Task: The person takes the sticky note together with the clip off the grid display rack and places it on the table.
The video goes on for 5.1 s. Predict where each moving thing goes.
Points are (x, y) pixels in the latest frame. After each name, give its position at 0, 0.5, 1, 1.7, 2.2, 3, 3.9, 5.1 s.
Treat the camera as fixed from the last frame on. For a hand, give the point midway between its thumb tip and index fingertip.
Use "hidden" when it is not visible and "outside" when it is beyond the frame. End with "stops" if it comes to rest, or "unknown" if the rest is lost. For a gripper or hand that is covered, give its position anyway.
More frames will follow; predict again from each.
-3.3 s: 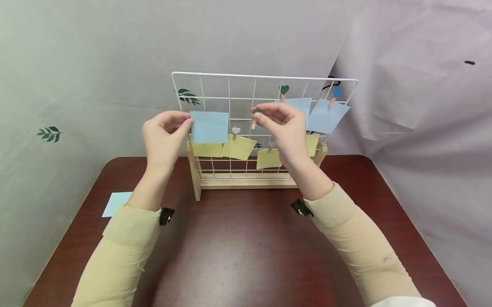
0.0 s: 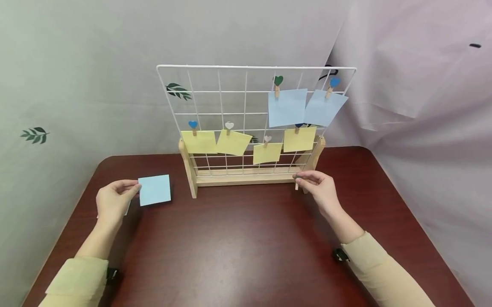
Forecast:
light blue sticky note: (155, 190) (154, 195) (150, 197) (146, 199) stops
green heart wooden clip: (297, 182) (305, 184) (315, 186) (329, 185) (339, 186) (339, 190) stops
left hand: (131, 185) (132, 189) (128, 192) (123, 195) (123, 196) (123, 197) (123, 197) (126, 193)
right hand: (293, 178) (301, 179) (310, 182) (328, 180) (340, 182) (339, 186) (338, 188) (340, 183)

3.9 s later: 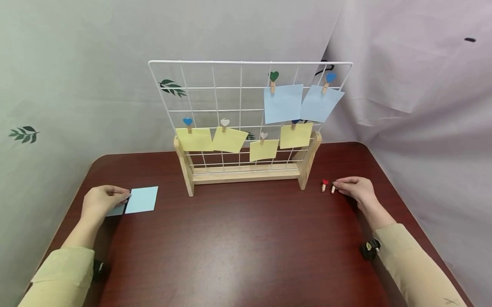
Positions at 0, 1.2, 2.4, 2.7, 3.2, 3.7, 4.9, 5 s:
left hand: (118, 196) (121, 192) (145, 190) (152, 189) (171, 186) (176, 179) (198, 165) (202, 163)
right hand: (335, 184) (336, 179) (334, 178) (331, 179) (324, 180) (316, 181) (304, 166) (303, 165)

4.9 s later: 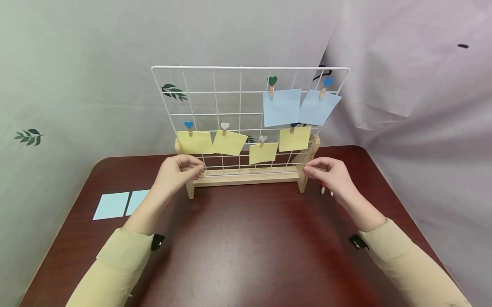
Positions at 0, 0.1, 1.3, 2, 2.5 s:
left hand: (198, 167) (202, 165) (248, 143) (259, 127) (260, 122)
right hand: (303, 169) (301, 167) (284, 157) (282, 130) (283, 93)

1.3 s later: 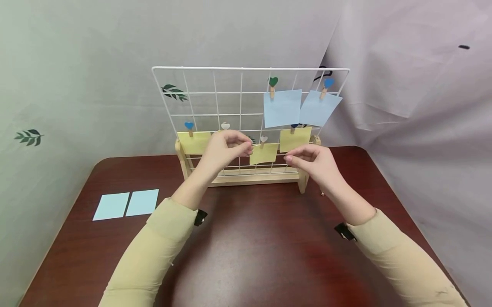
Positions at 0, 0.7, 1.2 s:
left hand: (248, 143) (259, 128) (261, 123)
right hand: (285, 157) (283, 131) (284, 94)

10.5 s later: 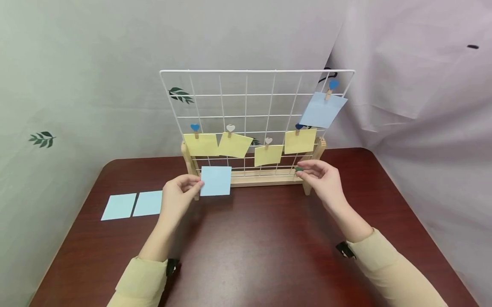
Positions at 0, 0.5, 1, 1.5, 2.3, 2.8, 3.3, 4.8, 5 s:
light blue sticky note: (216, 181) (209, 191) (192, 194) (178, 199) (174, 200) (175, 198) (175, 199) stops
green heart wooden clip: (298, 173) (304, 184) (310, 190) (316, 191) (333, 189) (340, 190) (345, 191) stops
left hand: (198, 182) (191, 193) (173, 196) (158, 201) stops
right hand: (296, 169) (303, 181) (310, 187) (315, 190) (333, 187) (342, 188) (346, 189) stops

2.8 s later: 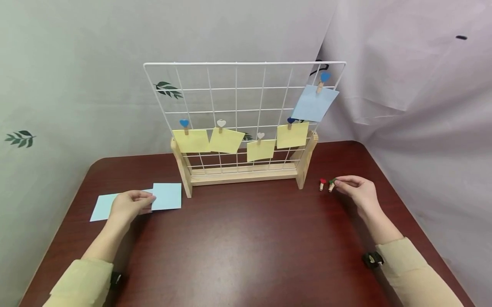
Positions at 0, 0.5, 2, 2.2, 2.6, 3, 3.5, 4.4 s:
left hand: (148, 200) (147, 202) (148, 203) (148, 202) (147, 200) (151, 198) (161, 197) (194, 190)
right hand: (335, 181) (339, 182) (340, 184) (339, 184) (342, 181) (340, 178) (338, 177) (330, 169)

